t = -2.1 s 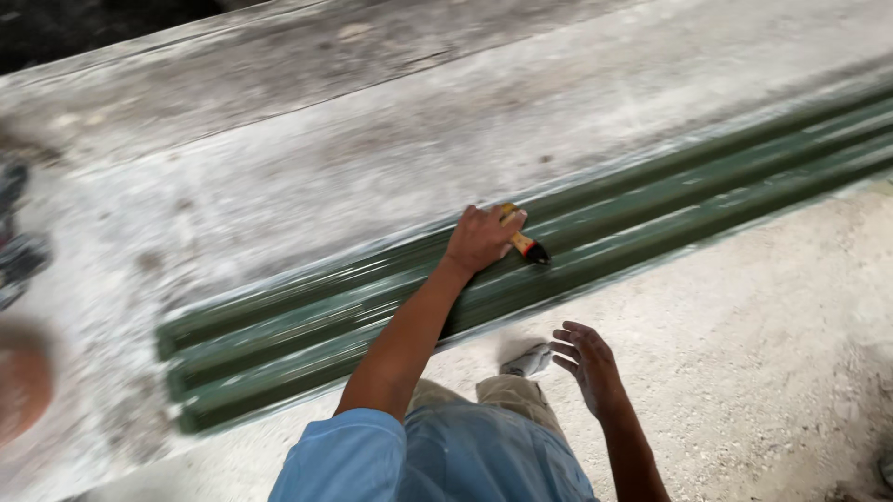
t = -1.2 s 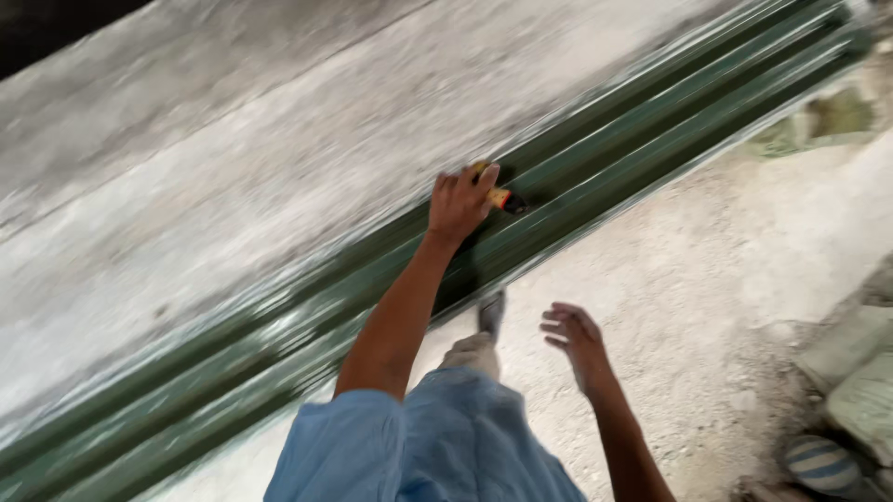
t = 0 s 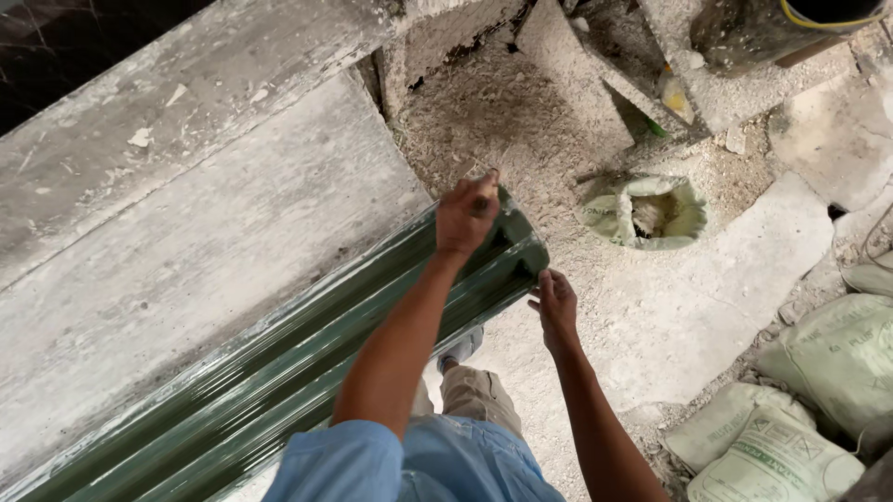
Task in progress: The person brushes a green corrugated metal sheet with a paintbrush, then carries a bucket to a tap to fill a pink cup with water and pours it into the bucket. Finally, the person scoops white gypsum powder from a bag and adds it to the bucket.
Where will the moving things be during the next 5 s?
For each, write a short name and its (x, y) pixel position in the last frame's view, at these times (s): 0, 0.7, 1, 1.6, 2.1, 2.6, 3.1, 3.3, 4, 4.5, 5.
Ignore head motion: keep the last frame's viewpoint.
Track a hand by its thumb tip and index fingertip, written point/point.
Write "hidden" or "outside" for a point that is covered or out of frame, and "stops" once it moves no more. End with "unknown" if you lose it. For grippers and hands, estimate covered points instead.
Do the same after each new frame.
yellow paintbrush with black-tipped handle: (484, 197) (497, 189) (425, 238) (107, 438) outside outside outside outside outside outside (74, 498)
left hand: (494, 192)/(492, 171) (517, 190)/(514, 168) (434, 242)/(429, 229) (119, 450)/(107, 442) outside outside outside outside outside outside (87, 501)/(80, 484)
right hand: (545, 273)/(537, 272) (552, 275)/(549, 273) (541, 308)/(543, 301) outside/(265, 498) outside outside outside outside outside outside outside

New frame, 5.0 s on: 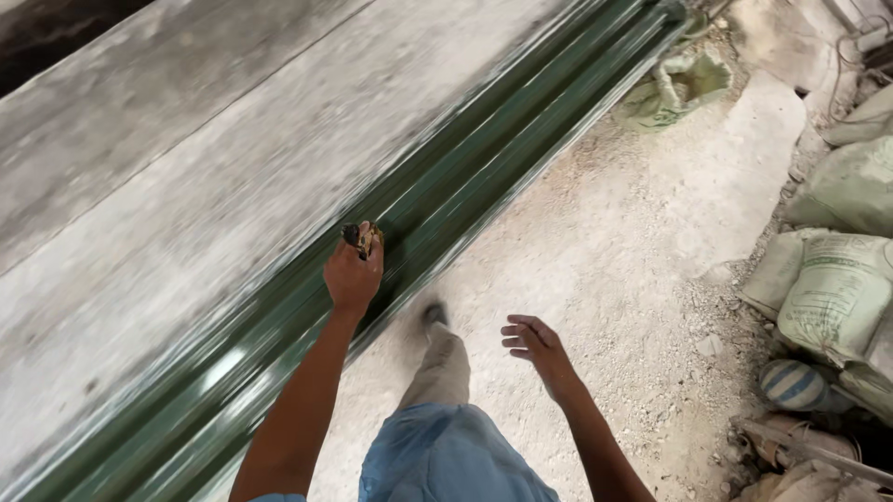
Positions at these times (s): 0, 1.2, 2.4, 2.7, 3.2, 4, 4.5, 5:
yellow paintbrush with black-tipped handle: (363, 238) outside (551, 151) (423, 274) (219, 456) outside outside outside
left hand: (375, 239)/(366, 225) outside (518, 168)/(505, 144) (394, 273)/(381, 249) (231, 445)/(195, 414) outside outside outside
right hand: (520, 329)/(508, 321) (726, 94)/(705, 104) (590, 138)/(576, 150) (492, 250)/(482, 258) (333, 400)/(336, 401) outside outside outside

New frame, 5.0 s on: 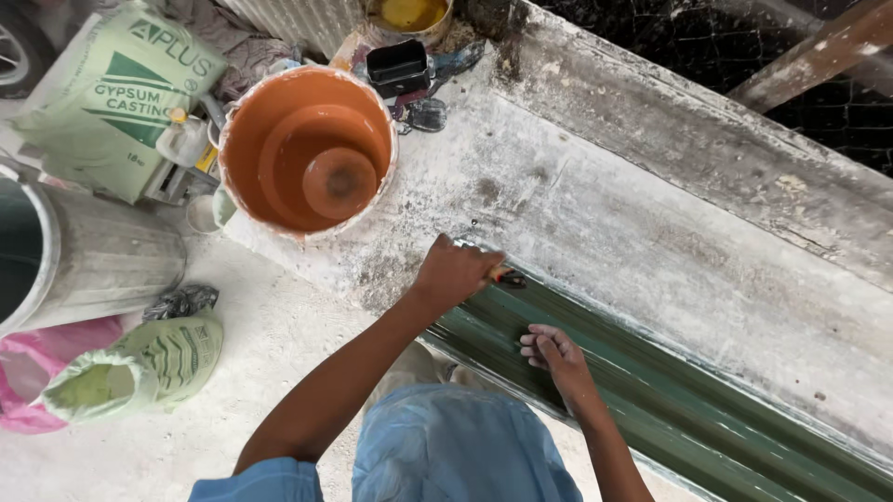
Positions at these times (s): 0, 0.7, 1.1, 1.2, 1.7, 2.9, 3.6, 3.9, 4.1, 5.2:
yellow paintbrush with black-tipped handle: (498, 272) outside outside outside outside hidden hidden hidden hidden hidden
orange bucket: (308, 151) (308, 151) (367, 210) (383, 209) (442, 239) outside outside outside outside outside
left hand: (489, 286)/(500, 255) outside/(365, 1) (435, 5)/(438, 24) (443, 15)/(444, 30) (416, 114)/(440, 139) outside outside outside outside outside
right hand: (542, 334)/(531, 328) (408, 217)/(433, 205) (426, 254)/(453, 255) (438, 263)/(459, 259) (484, 318)/(499, 312) outside outside outside outside outside

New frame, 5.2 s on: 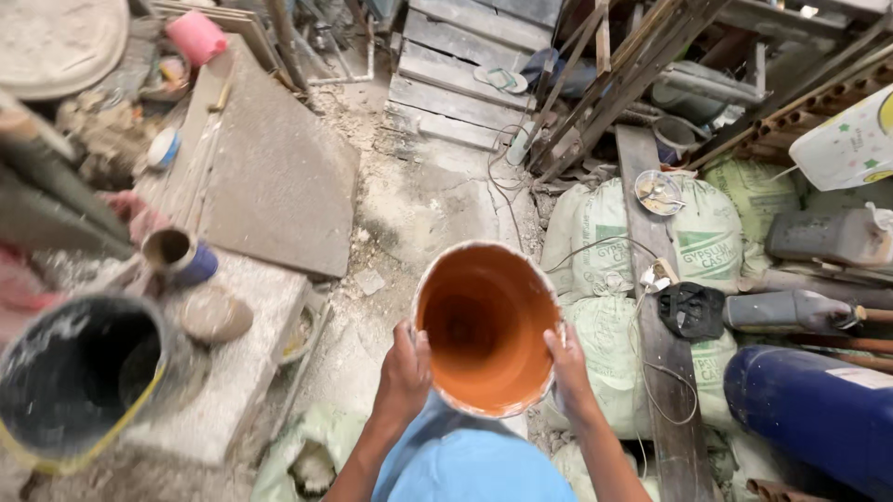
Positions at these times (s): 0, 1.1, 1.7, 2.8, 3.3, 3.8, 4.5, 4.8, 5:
orange bucket: (487, 329) outside outside outside outside (390, 161) (382, 136) stops
left hand: (423, 344)/(418, 336) outside outside (466, 2)/(467, 18) (452, 30)/(462, 57) (406, 153)/(416, 163) (292, 66)/(283, 66) (218, 51)/(200, 46) (276, 75)/(254, 67)
right hand: (547, 336)/(546, 314) outside outside outside outside/(363, 10) (372, 97)/(368, 107) (334, 23)/(329, 30) (329, 28)/(322, 46) (329, 33)/(323, 48)

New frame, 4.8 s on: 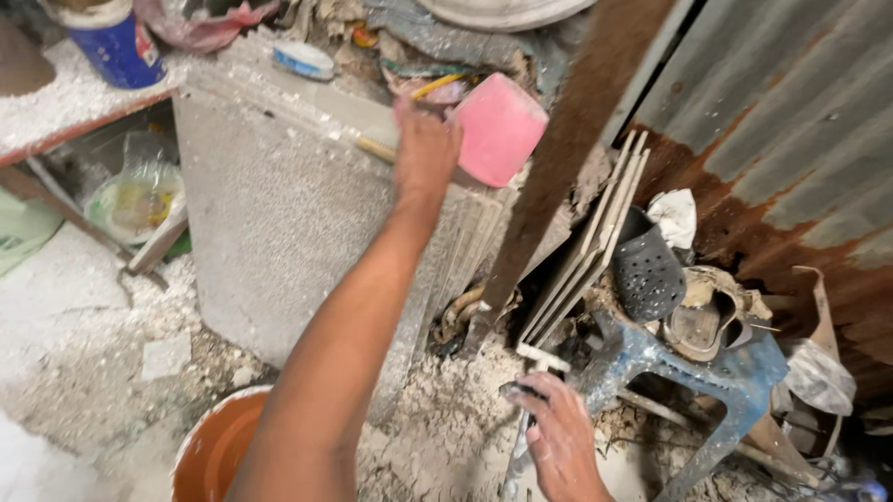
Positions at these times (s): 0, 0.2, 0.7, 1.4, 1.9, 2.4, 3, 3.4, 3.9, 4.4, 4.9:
pink cup with handle: (495, 130) (455, 115) (489, 395) (478, 387) (476, 396) (469, 398) (469, 395) (468, 397) stops
metal tap handle: (515, 390) (507, 387) (504, 375) (512, 360) (517, 361) stops
left hand: (442, 135)/(448, 105) (392, 237)/(404, 194) (474, 447)/(465, 450) (463, 436)/(453, 446) (461, 442)/(452, 454) (451, 440)/(443, 454) (451, 439)/(442, 453) (448, 439)/(440, 453) stops
right hand: (535, 424)/(512, 395) (529, 420)/(510, 398) (501, 391)/(504, 379) (503, 378)/(506, 365) (503, 380)/(505, 366) (502, 381)/(507, 365) (500, 379)/(509, 367) (506, 379)/(509, 365) (525, 392)/(512, 365) (529, 387)/(513, 366) (531, 386)/(512, 368)

